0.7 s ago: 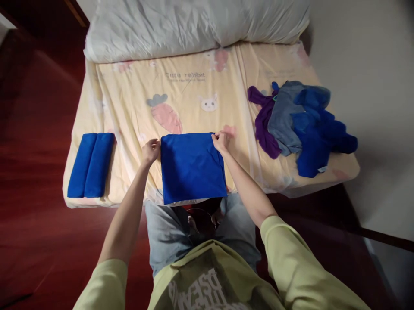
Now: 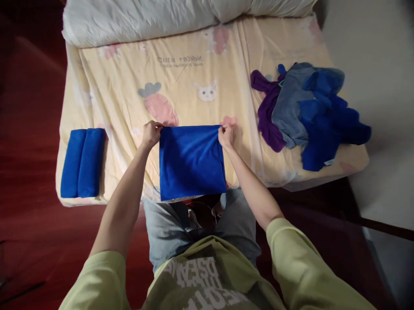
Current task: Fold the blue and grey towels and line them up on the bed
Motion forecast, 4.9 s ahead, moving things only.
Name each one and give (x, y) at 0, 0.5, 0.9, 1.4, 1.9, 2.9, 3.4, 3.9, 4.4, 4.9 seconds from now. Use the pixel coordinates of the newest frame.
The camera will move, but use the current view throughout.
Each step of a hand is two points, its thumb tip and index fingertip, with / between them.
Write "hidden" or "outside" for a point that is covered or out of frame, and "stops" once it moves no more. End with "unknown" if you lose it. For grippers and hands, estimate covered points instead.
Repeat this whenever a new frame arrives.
blue towel: (192, 161) (192, 161) (193, 161) (191, 161) (193, 156) (192, 149) (193, 140) (192, 140) (192, 144) (193, 151)
left hand: (162, 127)/(164, 127) (166, 125)/(169, 125) (170, 137)/(174, 126) (167, 130)/(169, 127) (166, 126)/(163, 124) (163, 118)/(162, 117) (166, 106)/(163, 106) (187, 143)/(186, 130) (174, 182)/(176, 168) (167, 191)/(177, 181)
right hand: (221, 127)/(220, 128) (218, 131)/(219, 133) (215, 159)/(221, 157) (214, 131)/(215, 132) (212, 122)/(214, 119) (208, 113)/(212, 113) (207, 100)/(210, 105) (198, 133)/(193, 122) (222, 175)/(215, 163) (226, 180)/(214, 176)

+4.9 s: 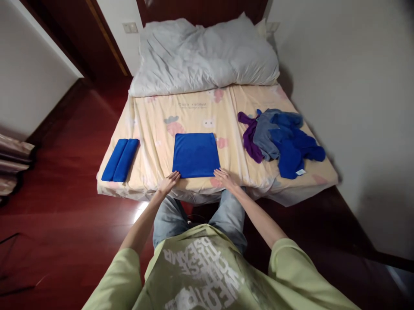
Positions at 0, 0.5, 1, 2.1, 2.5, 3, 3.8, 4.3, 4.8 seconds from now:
left hand: (175, 181)/(183, 176) (186, 174)/(188, 168) (187, 149)/(182, 141) (174, 187)/(180, 182) (173, 186)/(180, 182) (173, 185)/(180, 181) (172, 171)/(173, 171) stops
right hand: (220, 179)/(211, 175) (200, 172)/(198, 165) (206, 144)/(210, 139) (221, 185)/(214, 181) (220, 185)/(213, 181) (220, 185)/(213, 181) (221, 169)/(219, 169) stops

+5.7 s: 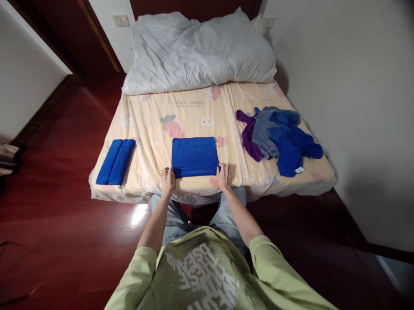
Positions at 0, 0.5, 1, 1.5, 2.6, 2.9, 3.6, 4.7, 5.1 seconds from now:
blue towel: (195, 157) (194, 156) (195, 167) (195, 167) (195, 167) (195, 167) (195, 168) (195, 171) (195, 172)
left hand: (173, 172)/(174, 169) (175, 178)/(179, 169) (172, 189)/(180, 183) (171, 189)/(176, 182) (171, 177)/(173, 179) (171, 176)/(172, 179) (176, 186)/(179, 175) (172, 180)/(173, 180) (171, 179)/(171, 181)
right hand: (219, 167)/(218, 164) (219, 174)/(214, 168) (224, 183)/(214, 179) (222, 184)/(216, 179) (220, 175)/(220, 174) (220, 174)/(220, 175) (219, 186)/(214, 177) (222, 178)/(221, 177) (221, 175)/(220, 176)

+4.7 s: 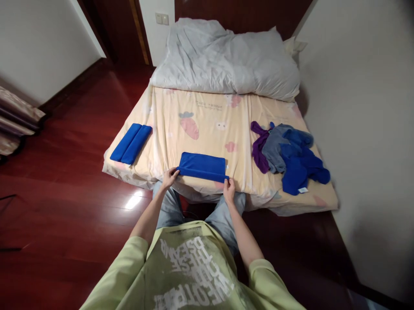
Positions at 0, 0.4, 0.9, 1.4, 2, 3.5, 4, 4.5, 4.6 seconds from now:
left hand: (179, 170)/(180, 171) (178, 169)/(178, 172) (178, 170)/(177, 173) (178, 170)/(176, 168) (180, 175)/(184, 170) (178, 167)/(178, 171) (179, 166)/(180, 163) (183, 168)/(186, 164) (183, 168)/(187, 167)
right hand: (226, 180)/(225, 179) (226, 177)/(224, 177) (225, 175)/(224, 177) (225, 175)/(224, 177) (223, 185)/(219, 177) (224, 170)/(223, 174) (223, 171)/(223, 169) (220, 174)/(215, 167) (222, 170)/(215, 166)

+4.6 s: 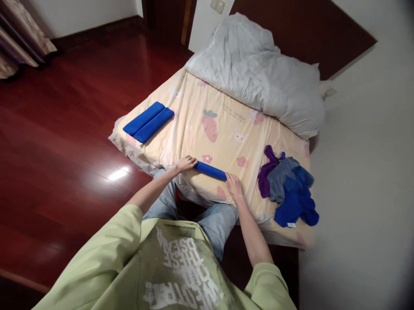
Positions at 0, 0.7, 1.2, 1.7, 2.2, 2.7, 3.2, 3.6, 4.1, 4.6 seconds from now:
blue towel: (210, 171) (158, 130) (141, 116) (145, 111) (159, 115) stops
blue towel with white tag: (294, 207) (294, 207) (294, 207) (294, 207) (294, 207) (294, 207) (294, 207) (296, 202) (259, 200) (247, 201)
left hand: (194, 165)/(197, 165) (141, 145)/(148, 141) (134, 137)/(138, 131) (133, 143)/(133, 131) (166, 183)/(168, 184) (169, 182)/(170, 180) (172, 184)/(172, 181) (178, 187)/(177, 184) (215, 196)/(217, 183) (205, 184)/(201, 181)
right hand: (228, 180)/(223, 173) (186, 120)/(183, 120) (161, 103)/(160, 103) (172, 124)/(169, 112) (216, 198)/(214, 196) (262, 207)/(265, 202) (293, 214)/(290, 211) (279, 204)/(277, 203) (214, 190)/(214, 184) (219, 198)/(220, 186)

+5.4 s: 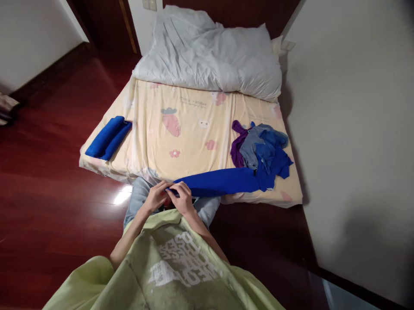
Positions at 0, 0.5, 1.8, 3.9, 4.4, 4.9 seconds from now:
blue towel with white tag: (217, 182) (193, 183) (178, 163) (180, 162) (178, 162) (180, 165)
left hand: (169, 191)/(175, 187) (141, 181)/(144, 180) (66, 130)/(67, 133) (124, 169)/(120, 167) (126, 147)/(127, 147) (140, 135)/(141, 135)
right hand: (167, 190)/(168, 190) (210, 195)/(205, 194) (269, 167)/(267, 166) (224, 179)/(230, 183) (229, 161)/(229, 159) (227, 150)/(226, 151)

